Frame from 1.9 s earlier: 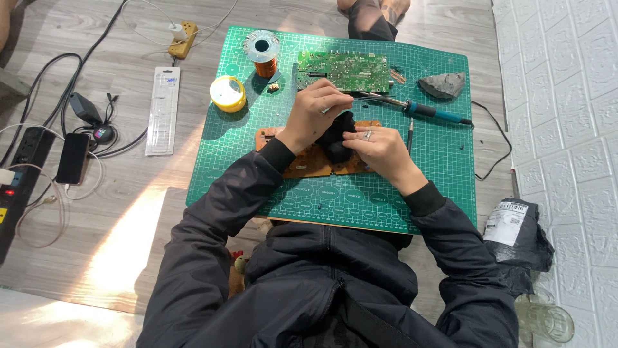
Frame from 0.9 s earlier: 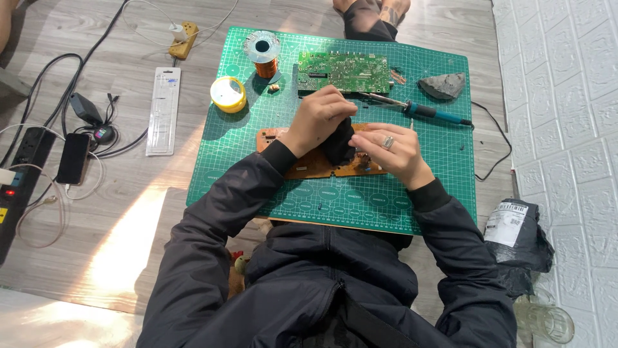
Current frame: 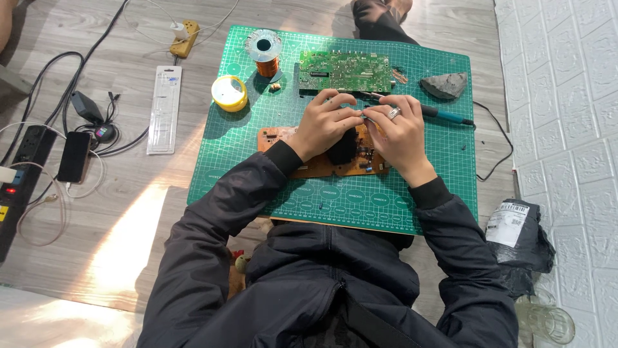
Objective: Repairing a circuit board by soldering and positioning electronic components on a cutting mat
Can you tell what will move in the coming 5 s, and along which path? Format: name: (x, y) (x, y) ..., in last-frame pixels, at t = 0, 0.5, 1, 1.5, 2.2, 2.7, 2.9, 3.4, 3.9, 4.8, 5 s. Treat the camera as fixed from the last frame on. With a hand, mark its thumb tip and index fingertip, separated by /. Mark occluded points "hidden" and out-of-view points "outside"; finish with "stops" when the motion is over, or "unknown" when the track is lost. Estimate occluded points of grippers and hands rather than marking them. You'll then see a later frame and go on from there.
left hand: (358, 112)/(360, 119) (359, 113)/(361, 121) (359, 113)/(359, 119) (365, 112)/(370, 109) (362, 116)/(358, 117) (362, 113)/(360, 111) stops

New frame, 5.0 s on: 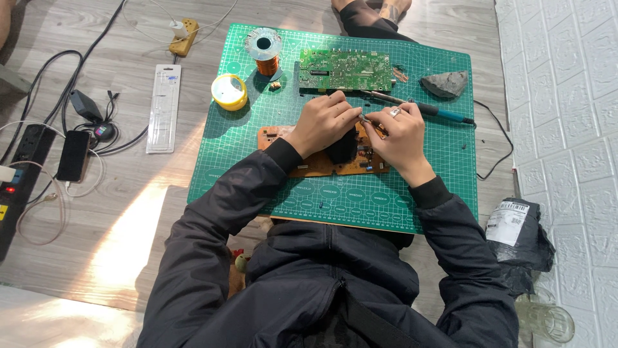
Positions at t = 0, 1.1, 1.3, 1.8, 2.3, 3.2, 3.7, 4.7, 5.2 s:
black cloth: (341, 146) (341, 147) (341, 147) (341, 145) (342, 144) (323, 145) stops
metal tweezers: (373, 124) (375, 127) (375, 127) (378, 121) (380, 122) (363, 147) stops
left hand: (360, 112)/(359, 109) (360, 111)/(350, 114) (361, 111)/(349, 114) (350, 108)/(347, 109) (354, 115)/(353, 115) (329, 173)/(329, 177) (250, 238)/(263, 219) (254, 240)/(246, 227) (248, 241)/(249, 216)
right hand: (365, 120)/(367, 118) (363, 123)/(367, 122) (364, 123)/(368, 123) (371, 117)/(374, 117) (376, 125)/(378, 120) (392, 175)/(395, 177) (405, 266)/(400, 255) unknown

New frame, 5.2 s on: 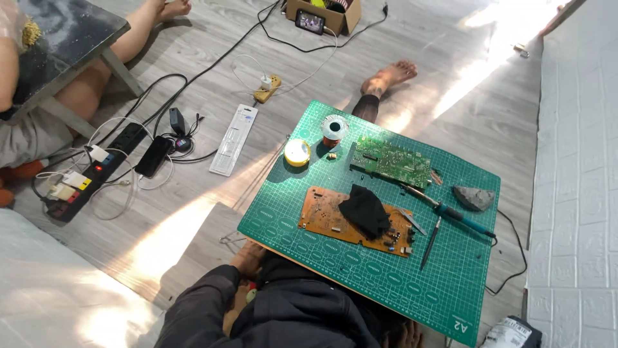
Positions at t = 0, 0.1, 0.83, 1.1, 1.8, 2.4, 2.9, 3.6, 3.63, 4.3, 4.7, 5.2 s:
black cloth: (364, 211) (364, 211) (364, 211) (364, 211) (376, 178) (341, 169) stops
left hand: (261, 265)/(269, 240) (262, 263)/(272, 237) (327, 235)/(341, 212) (341, 232)/(397, 187) (372, 186)/(373, 174) (371, 233)/(392, 180) (368, 231)/(393, 184) (369, 232)/(391, 185) stops

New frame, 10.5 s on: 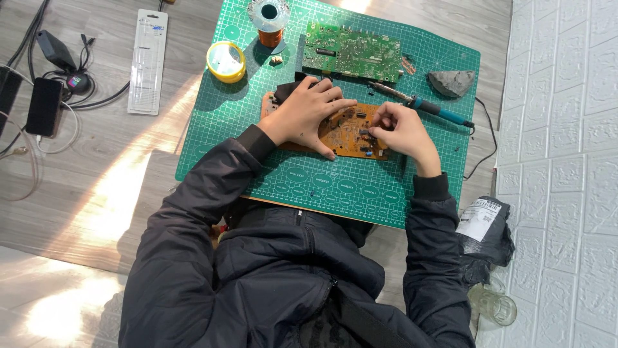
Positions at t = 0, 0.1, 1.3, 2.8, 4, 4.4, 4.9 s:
right hand: (373, 134)/(374, 125) (375, 135)/(375, 125) (380, 136)/(378, 133) (383, 135)/(385, 139) (381, 121)/(380, 121) (379, 134)/(380, 130) (371, 134)/(373, 130)

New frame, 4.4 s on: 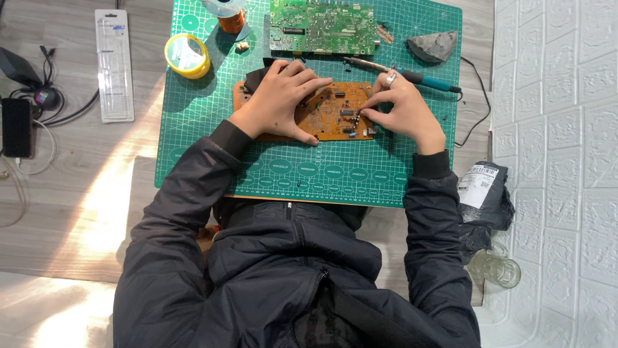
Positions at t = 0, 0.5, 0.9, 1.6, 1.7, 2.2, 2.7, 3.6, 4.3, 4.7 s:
metal tweezers: hidden hidden hidden (369, 100) (375, 101) (384, 89) (396, 97) (372, 95) (371, 102) (369, 106)
left hand: (320, 144)/(331, 78) (319, 144)/(331, 78) (320, 145)/(331, 81) (314, 145)/(334, 85) (313, 144)/(334, 85) (315, 143)/(329, 85) (315, 145)/(328, 86) (317, 144)/(333, 85) (312, 142)/(335, 93) (311, 141)/(336, 94)
right hand: (364, 112)/(364, 108) (355, 113)/(357, 109) (378, 100)/(381, 97) (383, 121)/(375, 97) (387, 113)/(379, 94) (392, 92)/(393, 89) (379, 103)/(384, 95) (373, 97)/(373, 82) (378, 103)/(375, 85) (373, 110)/(370, 96)

